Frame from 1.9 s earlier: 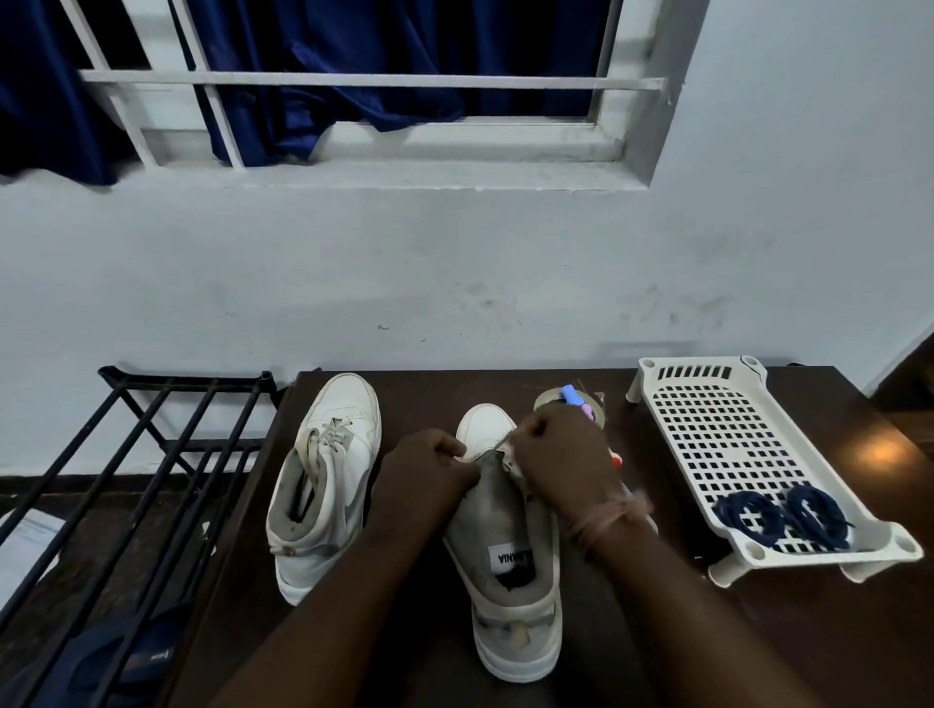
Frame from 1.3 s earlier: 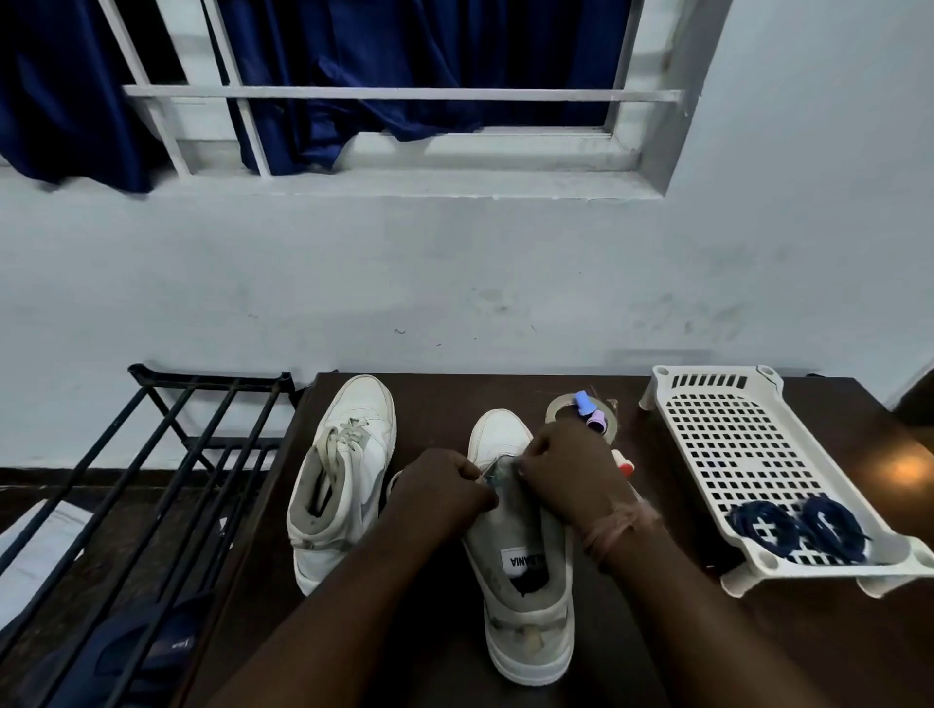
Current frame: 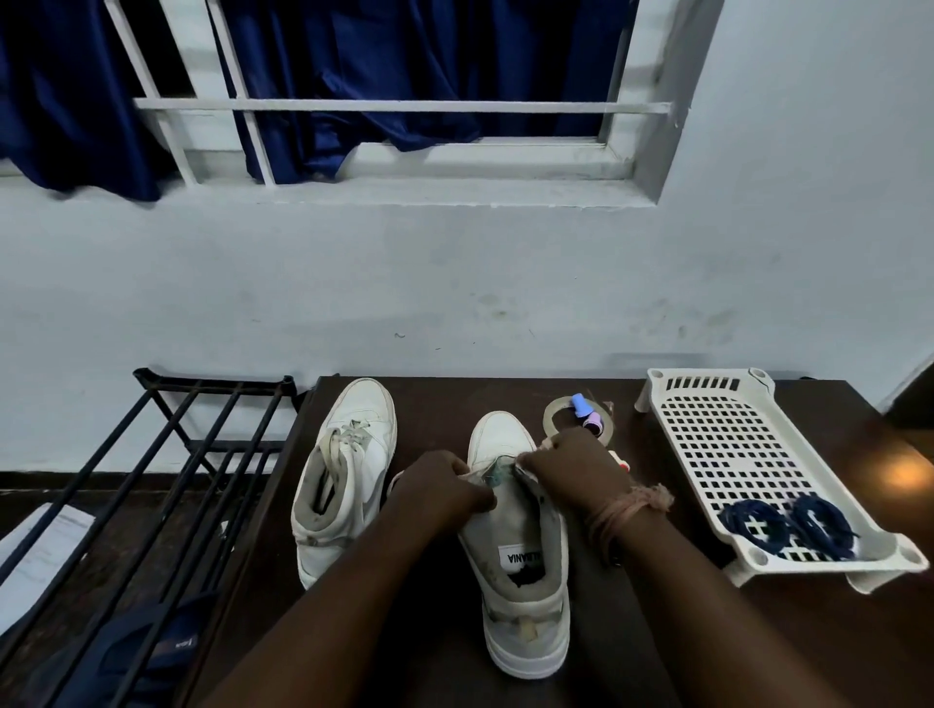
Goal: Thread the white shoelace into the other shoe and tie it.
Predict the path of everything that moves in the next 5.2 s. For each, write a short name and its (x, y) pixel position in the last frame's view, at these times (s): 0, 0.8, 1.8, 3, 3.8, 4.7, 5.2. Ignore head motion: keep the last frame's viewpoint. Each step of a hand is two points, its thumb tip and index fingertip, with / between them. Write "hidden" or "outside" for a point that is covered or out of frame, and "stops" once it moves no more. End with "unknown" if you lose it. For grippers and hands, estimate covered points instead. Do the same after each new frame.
white shoelace: (493, 463) (470, 437) (510, 438) (483, 405) (408, 452) (460, 439) (466, 432)
white sneaker with insole label: (515, 549) (516, 551) (516, 551) (516, 551) (522, 568) (527, 555) (529, 559)
left hand: (498, 502)/(477, 492) (401, 343)/(420, 336) (499, 412)/(498, 362) (391, 377)/(405, 373) (506, 427)/(509, 437) (512, 457)/(515, 460) (525, 470)/(528, 465)
right hand: (532, 457)/(546, 471) (576, 379)/(585, 418) (525, 387)/(519, 411) (553, 431)/(542, 437) (541, 453)/(530, 458) (548, 462)/(539, 459) (530, 468)/(535, 478)

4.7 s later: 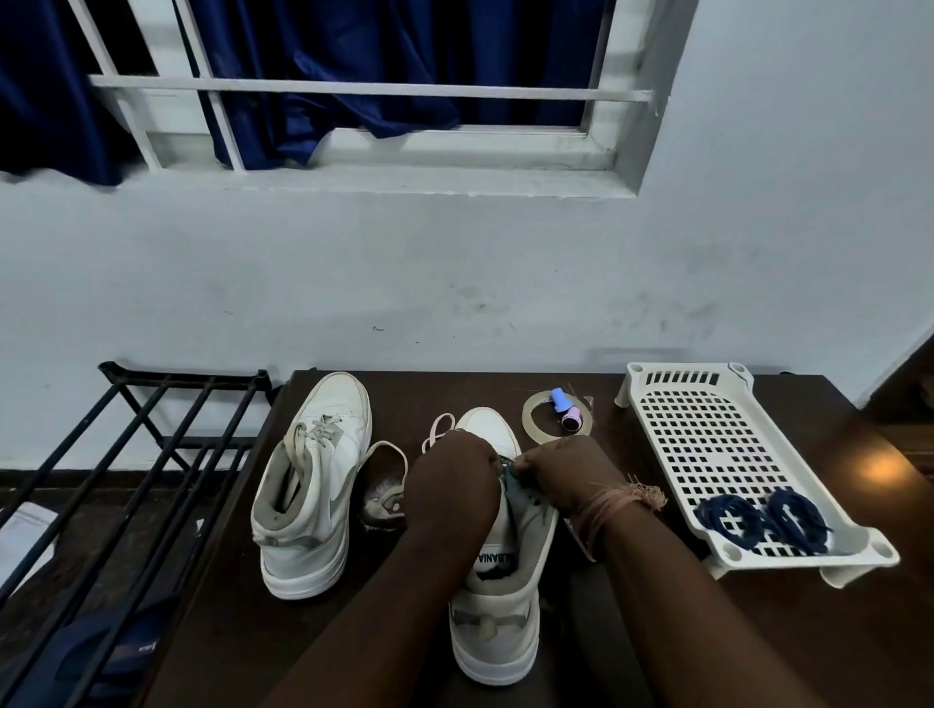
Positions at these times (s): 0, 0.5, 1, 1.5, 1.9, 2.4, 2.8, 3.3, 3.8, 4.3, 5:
white shoelace: (433, 434) (440, 427) (480, 467) (486, 466) (534, 449) (498, 458) (496, 461) (538, 455) (525, 461) (486, 463) (456, 438)
white sneaker with insole label: (499, 552) (501, 556) (497, 552) (496, 551) (495, 551) (493, 552) (497, 554) (492, 557) (489, 557) (486, 559) (481, 637)
left hand: (487, 452)/(491, 455) (500, 465)/(503, 460) (479, 472)/(494, 465) (495, 477)/(498, 459) (486, 486)/(452, 433) (487, 481)/(439, 450) (487, 479)/(463, 442) (479, 479)/(475, 457) (470, 456)/(454, 485) (449, 455)/(459, 474) (423, 368)/(424, 396)
right hand: (524, 457)/(515, 454) (505, 463)/(510, 474) (544, 440)/(540, 447) (517, 464)/(520, 482) (637, 369)/(631, 373) (515, 423)/(526, 430) (518, 465)/(551, 491) (593, 368)/(604, 391) (557, 442)/(565, 460) (512, 468)/(532, 486) (546, 411)/(539, 406)

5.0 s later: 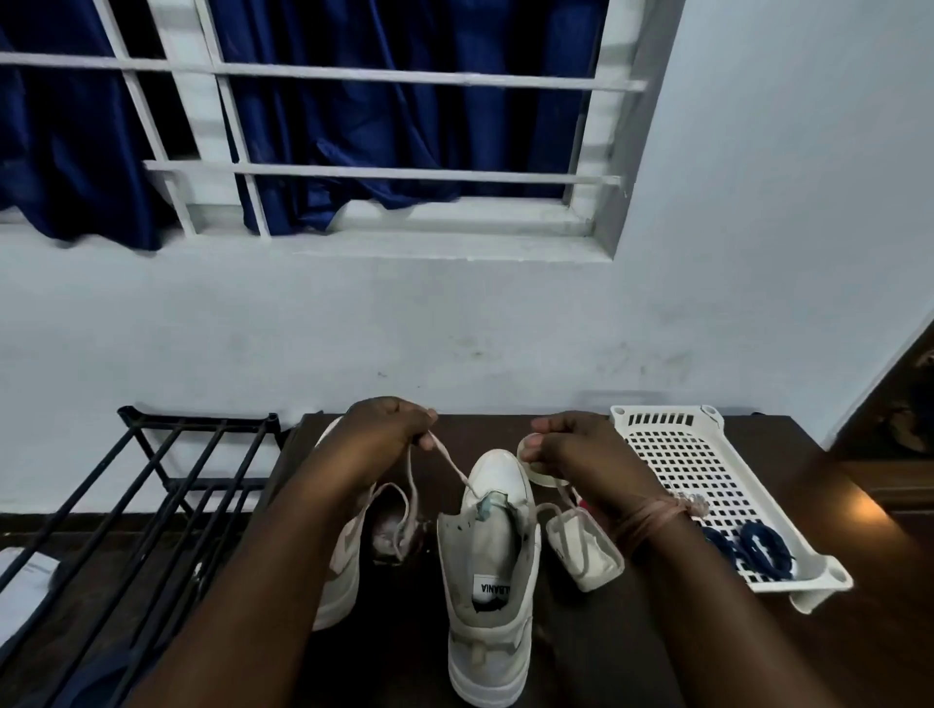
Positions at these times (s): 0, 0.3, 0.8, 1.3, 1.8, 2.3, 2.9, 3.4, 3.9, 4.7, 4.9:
white shoelace: (460, 474) (467, 442) (509, 295) (518, 250) (539, 300) (498, 500) (501, 510) (499, 508) (513, 514) (484, 211) (491, 207)
white sneaker with insole label: (490, 580) (490, 580) (490, 580) (490, 580) (490, 580) (504, 604) (489, 606) (488, 580) (470, 509) stops
left hand: (431, 413)/(432, 437) (444, 329)/(469, 337) (458, 79)/(492, 72) outside outside/(446, 12) (485, 505)/(461, 503) (467, 517)/(453, 513) (459, 508)/(426, 502) (423, 427)/(415, 434) outside outside
right hand: (538, 450)/(532, 445) (534, 305)/(512, 320) outside outside outside (499, 514)/(535, 501) (532, 501)/(522, 506) (518, 504)/(523, 503) (528, 391)/(517, 399) outside outside

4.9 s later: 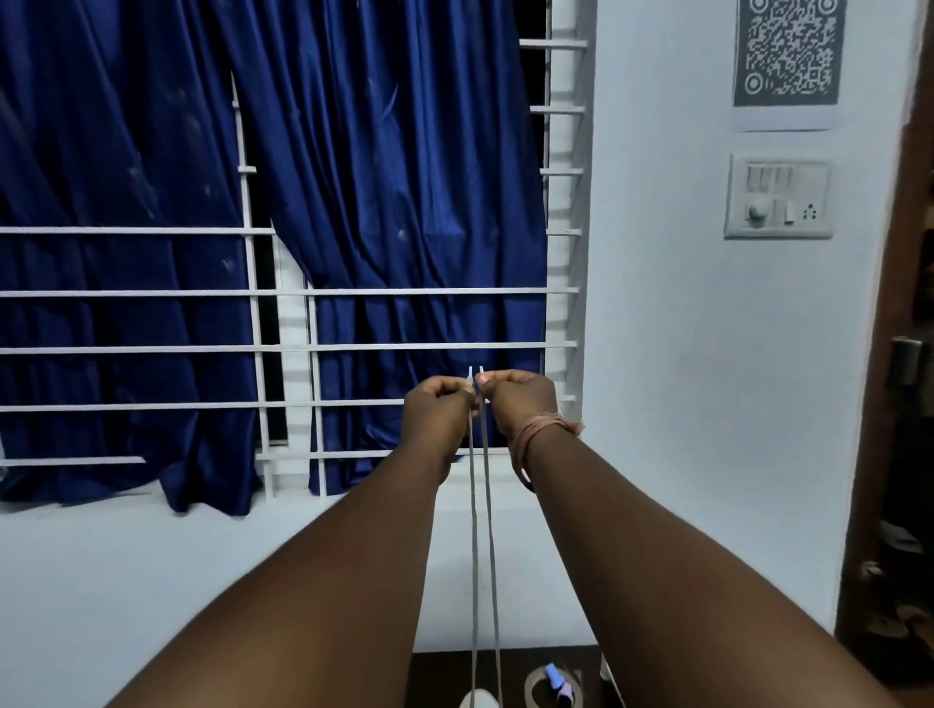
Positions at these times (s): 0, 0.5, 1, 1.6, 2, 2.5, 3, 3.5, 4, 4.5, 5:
white shoelace: (483, 540) (488, 537) (490, 550) outside outside (511, 700) outside outside outside outside outside
white sneaker with insole label: (479, 699) (479, 699) (479, 699) (479, 699) (479, 699) (479, 699) outside outside outside outside outside
left hand: (467, 397)/(473, 391) (481, 378)/(484, 382) (482, 376)/(486, 377) (446, 594)/(458, 599) outside outside outside outside outside outside outside
right hand: (488, 381)/(483, 384) (493, 374)/(491, 373) (503, 366)/(498, 367) (510, 573)/(494, 577) outside outside outside outside outside outside outside

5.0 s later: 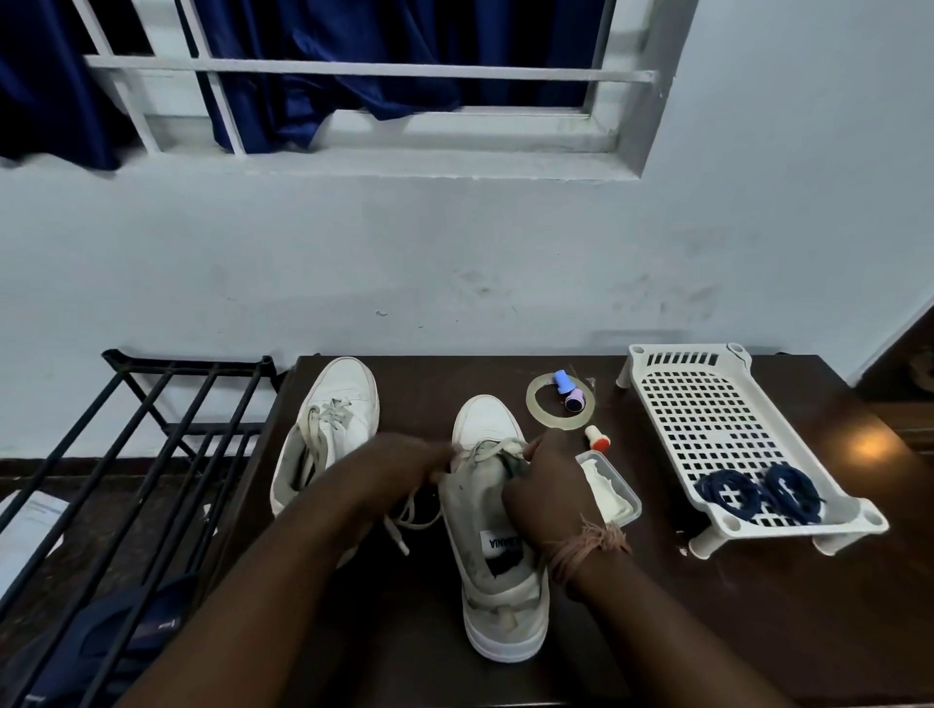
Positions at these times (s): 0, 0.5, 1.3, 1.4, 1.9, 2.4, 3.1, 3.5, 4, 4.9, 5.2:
white shoelace: (460, 460) (439, 464) (421, 460) (438, 451) (463, 402) (464, 408) (409, 467) (402, 474) (400, 476) (485, 457) (508, 454)
left hand: (464, 441)/(449, 483) (429, 445)/(421, 482) (433, 376)/(450, 361) (435, 360)/(464, 335) (409, 380)/(415, 365) (404, 383)/(419, 389) (490, 438)/(487, 451) (497, 453)/(493, 460) (501, 450)/(491, 455) (478, 466)/(447, 464) (487, 466)/(450, 463)
right hand: (535, 465)/(540, 444) (528, 468)/(539, 451) (478, 394)/(482, 414) (460, 390)/(457, 414) (539, 383)/(526, 401) (526, 415)/(529, 437) (522, 459)/(522, 475) (529, 465)/(517, 468) (529, 464)/(515, 466) (539, 451)/(528, 453) (567, 397)/(556, 418)

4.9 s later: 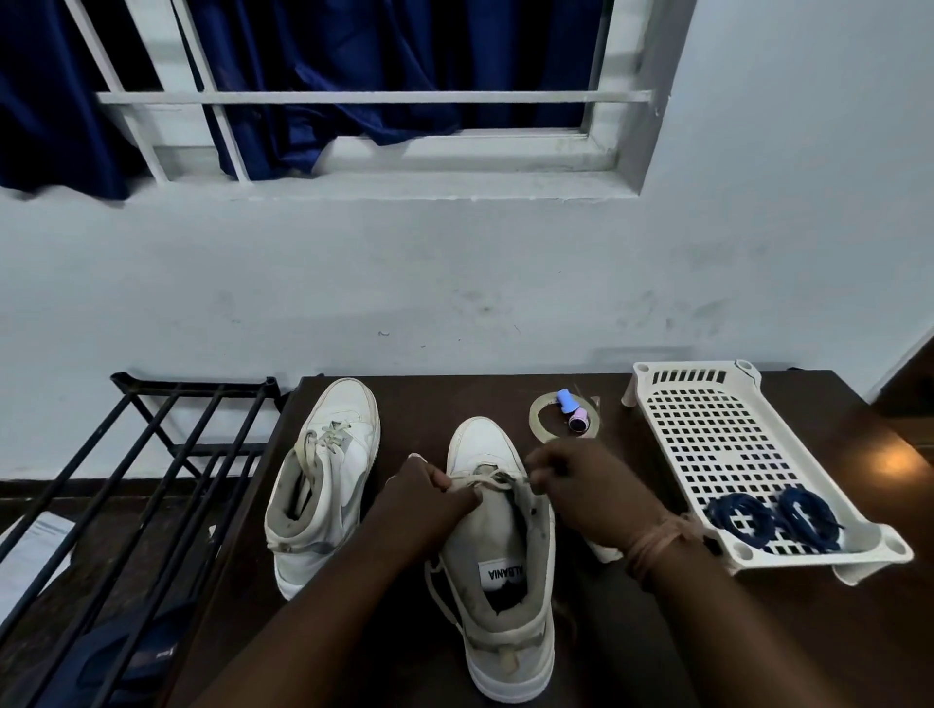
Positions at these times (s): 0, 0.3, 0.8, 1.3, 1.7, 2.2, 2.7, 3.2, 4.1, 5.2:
white shoelace: (485, 480) (507, 477) (497, 480) (493, 479) (513, 479) (484, 478) (490, 484) (486, 481) (473, 491) (445, 472)
left hand: (477, 490)/(446, 487) (485, 490)/(448, 486) (471, 488)/(447, 484) (468, 492)/(460, 495) (467, 484)/(456, 504) (459, 474)/(453, 505) (446, 472)/(433, 503) (445, 443)/(432, 478) (459, 494)/(448, 507) (417, 452)/(431, 450)
right hand: (540, 474)/(528, 476) (567, 418)/(556, 440) (527, 449)/(541, 473) (520, 481)/(528, 488) (575, 437)/(583, 477) (541, 484)/(533, 499) (544, 472)/(569, 498) (524, 459)/(561, 488) (495, 485)/(481, 487) (512, 503)/(526, 483)

